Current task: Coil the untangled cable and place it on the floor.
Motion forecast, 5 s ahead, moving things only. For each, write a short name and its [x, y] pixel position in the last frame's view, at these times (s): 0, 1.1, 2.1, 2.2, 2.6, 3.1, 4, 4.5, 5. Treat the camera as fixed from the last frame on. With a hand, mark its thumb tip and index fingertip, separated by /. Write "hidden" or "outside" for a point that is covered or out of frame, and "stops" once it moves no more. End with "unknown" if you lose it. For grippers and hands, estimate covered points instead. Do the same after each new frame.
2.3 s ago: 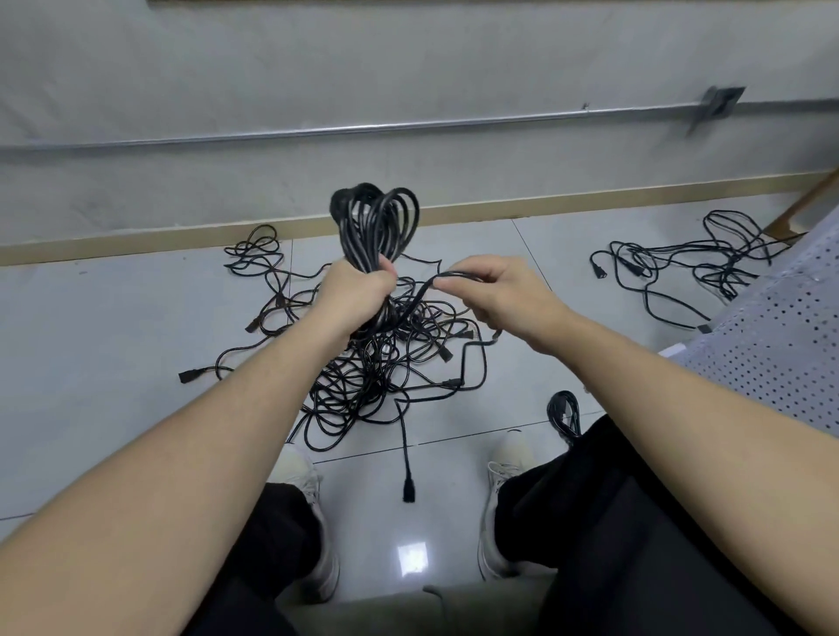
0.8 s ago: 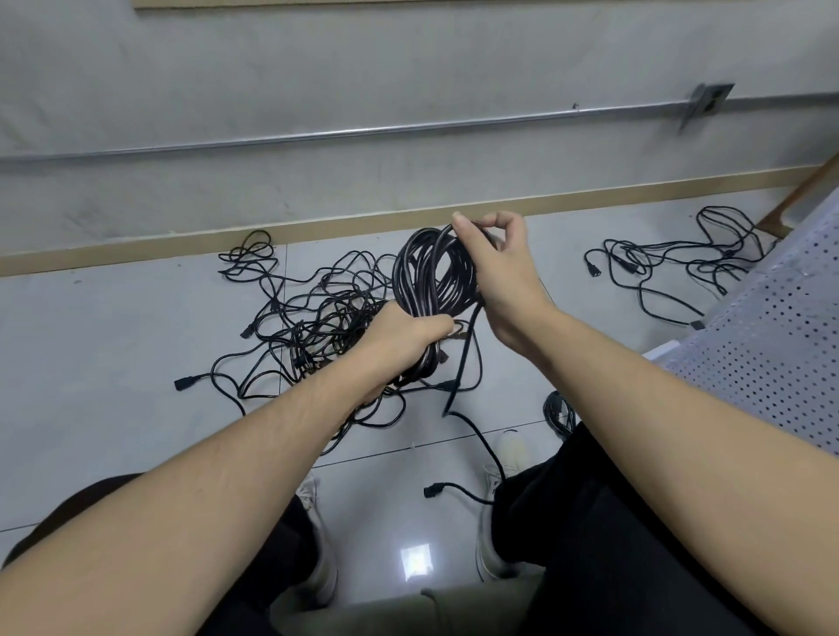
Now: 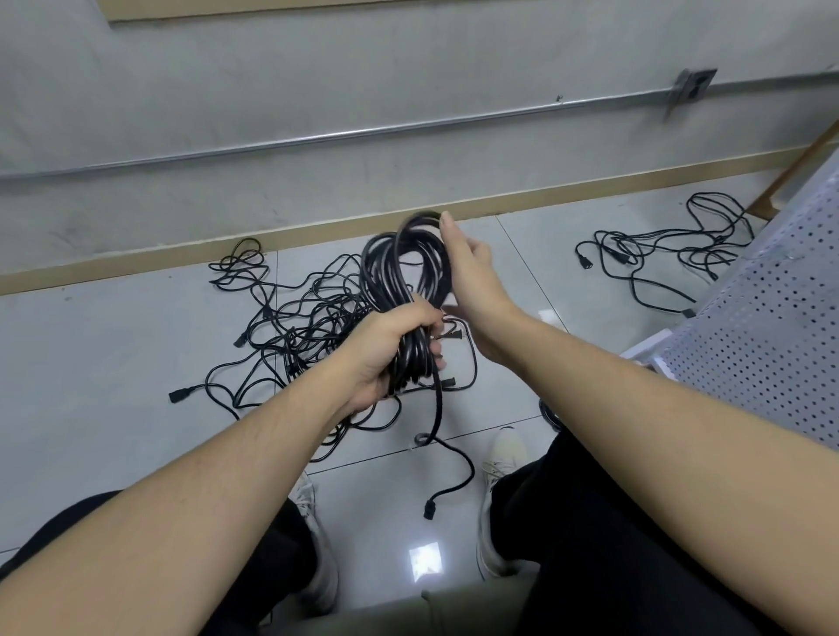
coiled black power cable: [408, 302] [366, 299] [418, 357] [421, 368] [438, 397] [409, 316] [398, 323] [451, 375] [408, 332]
left hand: [446, 322]/[439, 329] [376, 326]/[373, 322] [457, 363]/[438, 383] [434, 392]/[423, 397] [428, 425]/[419, 408] [424, 296]/[411, 334] [409, 302]/[377, 322] [449, 343]/[403, 375] [398, 281]/[373, 332]
right hand: [434, 213]/[433, 248] [419, 327]/[412, 327] [414, 309]/[404, 297] [417, 324]/[417, 306] [423, 330]/[430, 318] [447, 316]/[443, 327] [408, 269]/[404, 268] [419, 291]/[424, 289] [453, 315]/[460, 326]

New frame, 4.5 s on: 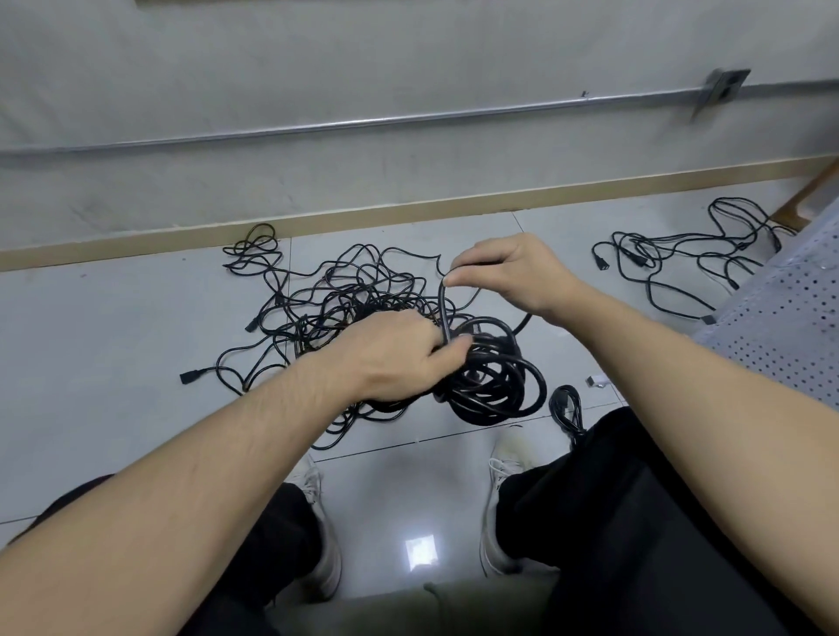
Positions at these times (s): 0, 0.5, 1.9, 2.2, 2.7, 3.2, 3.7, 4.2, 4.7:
coiled black power cable: [472, 370] [429, 324] [461, 396] [442, 328] [371, 286] [370, 289] [378, 294] [396, 301] [385, 287]
left hand: [473, 338]/[423, 367] [423, 272]/[396, 323] [486, 365]/[420, 374] [444, 279]/[425, 335] [353, 227]/[358, 278] [377, 257]/[371, 273] [387, 275]/[384, 277] [397, 269]/[398, 284] [378, 253]/[381, 276]
right hand: [443, 283]/[448, 281] [474, 310]/[481, 320] [450, 342]/[455, 324] [486, 310]/[483, 319] [420, 350]/[408, 353] [434, 297]/[434, 253] [429, 304]/[415, 248] [484, 190]/[452, 230] [415, 264]/[411, 251]

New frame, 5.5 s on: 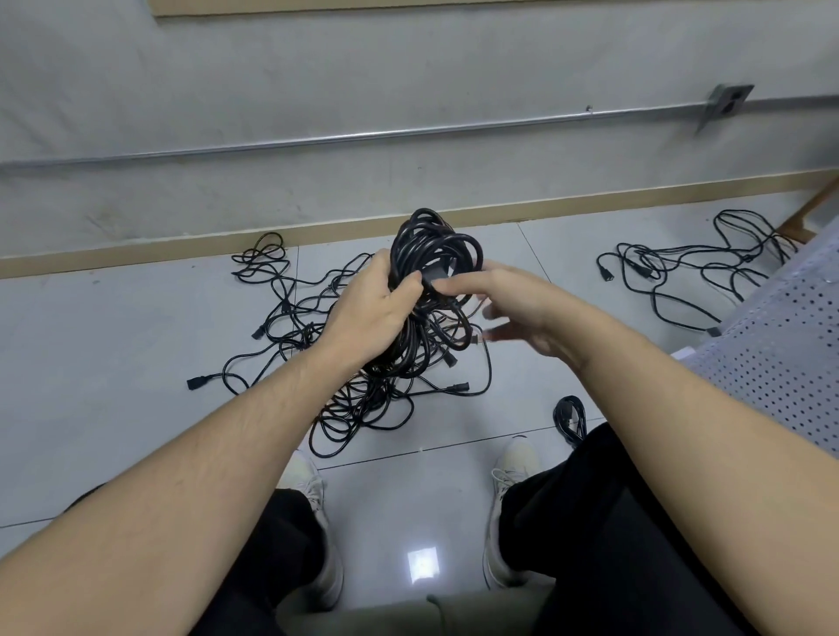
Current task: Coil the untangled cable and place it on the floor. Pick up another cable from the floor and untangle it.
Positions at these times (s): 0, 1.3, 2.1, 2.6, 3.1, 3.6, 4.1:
coiled black power cable: [423, 295] [422, 311] [443, 303] [526, 301] [567, 351] [576, 430] [567, 417]
left hand: [420, 270]/[415, 270] [426, 289]/[426, 275] [468, 322]/[459, 290] [555, 293]/[521, 318] [595, 347]/[586, 347] [601, 423]/[584, 421] [526, 378]/[516, 375]
right hand: [436, 286]/[439, 280] [425, 259]/[429, 268] [451, 219]/[458, 239] [521, 208]/[534, 238] [581, 317]/[577, 316] [590, 400]/[592, 392] [555, 363]/[548, 360]

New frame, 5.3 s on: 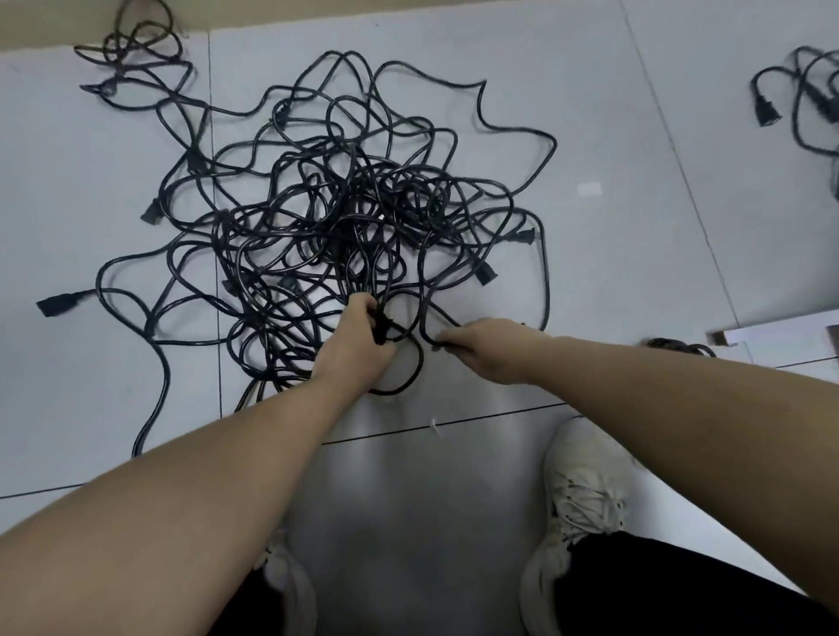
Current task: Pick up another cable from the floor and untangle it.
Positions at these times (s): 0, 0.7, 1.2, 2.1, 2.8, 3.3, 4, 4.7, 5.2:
long loose black power cable: [409, 336] [535, 340] hidden hidden hidden hidden [44, 253] hidden hidden
left hand: [391, 341]/[378, 307] [568, 210]/[597, 221] unknown
right hand: [450, 346]/[438, 345] [525, 421]/[607, 399] unknown

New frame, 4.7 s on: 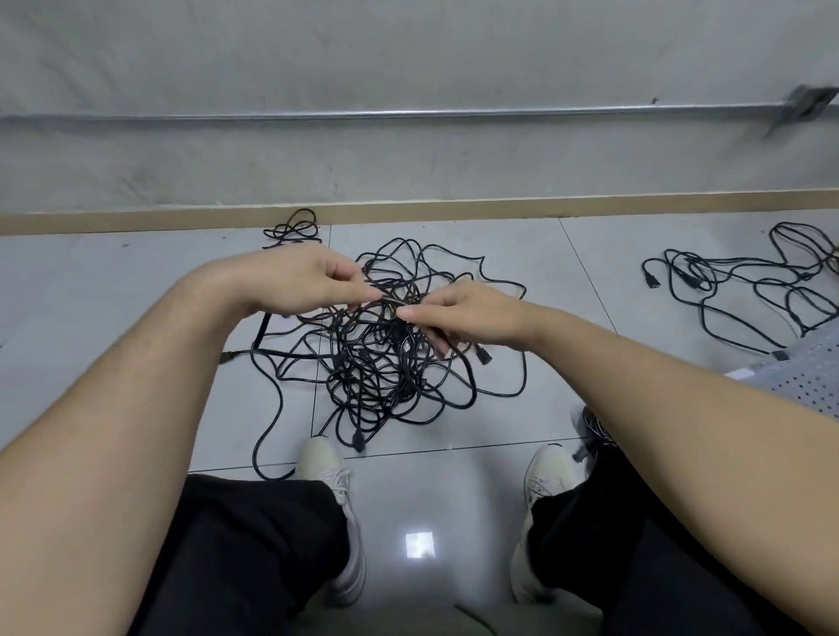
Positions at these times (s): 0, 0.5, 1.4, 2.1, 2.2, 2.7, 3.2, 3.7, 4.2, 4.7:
long loose black power cable: [392, 302] [422, 309] [467, 286] [466, 246] [460, 261] [469, 283] [506, 283] [476, 274] [504, 279] [503, 267]
left hand: [386, 292]/[351, 311] [408, 309]/[408, 300] [484, 289]/[457, 307] [442, 266]/[449, 253] [465, 275]/[469, 283] [417, 280]/[388, 293] [499, 267]/[486, 296] [432, 231]/[402, 267] [500, 289]/[487, 311] [475, 284]/[473, 289]
right hand: [394, 309]/[434, 338] [432, 310]/[446, 337] [460, 298]/[487, 311] [494, 244]/[529, 278] [478, 255]/[506, 294] [547, 276]/[548, 295] [496, 262]/[513, 307] [505, 303]/[548, 319] [500, 307]/[529, 302] [532, 264]/[532, 287]

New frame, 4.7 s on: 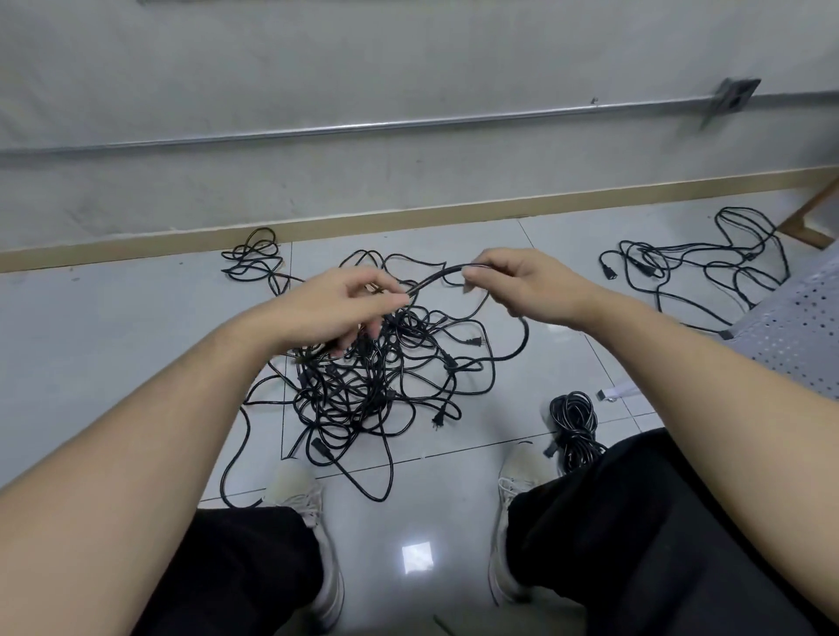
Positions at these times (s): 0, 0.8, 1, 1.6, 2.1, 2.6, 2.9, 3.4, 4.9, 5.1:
long loose black power cable: [435, 275] [439, 291] [439, 288] [423, 251] [448, 284] [444, 269] [453, 242] [453, 256] [461, 300] [455, 288]
left hand: [407, 294]/[408, 299] [393, 278]/[393, 306] [442, 319]/[433, 340] [403, 325]/[394, 323] [411, 258]/[385, 303] [431, 290]/[431, 307] [378, 230]/[372, 255] [425, 306]/[418, 303] [449, 304]/[423, 337] [429, 297]/[406, 330]
right hand: [464, 270]/[466, 292] [481, 279]/[505, 285] [457, 283]/[479, 287] [483, 255]/[517, 267] [472, 320]/[496, 335] [457, 289]/[496, 292] [504, 317]/[529, 335] [489, 245]/[509, 285] [470, 330]/[497, 345] [481, 333]/[490, 341]

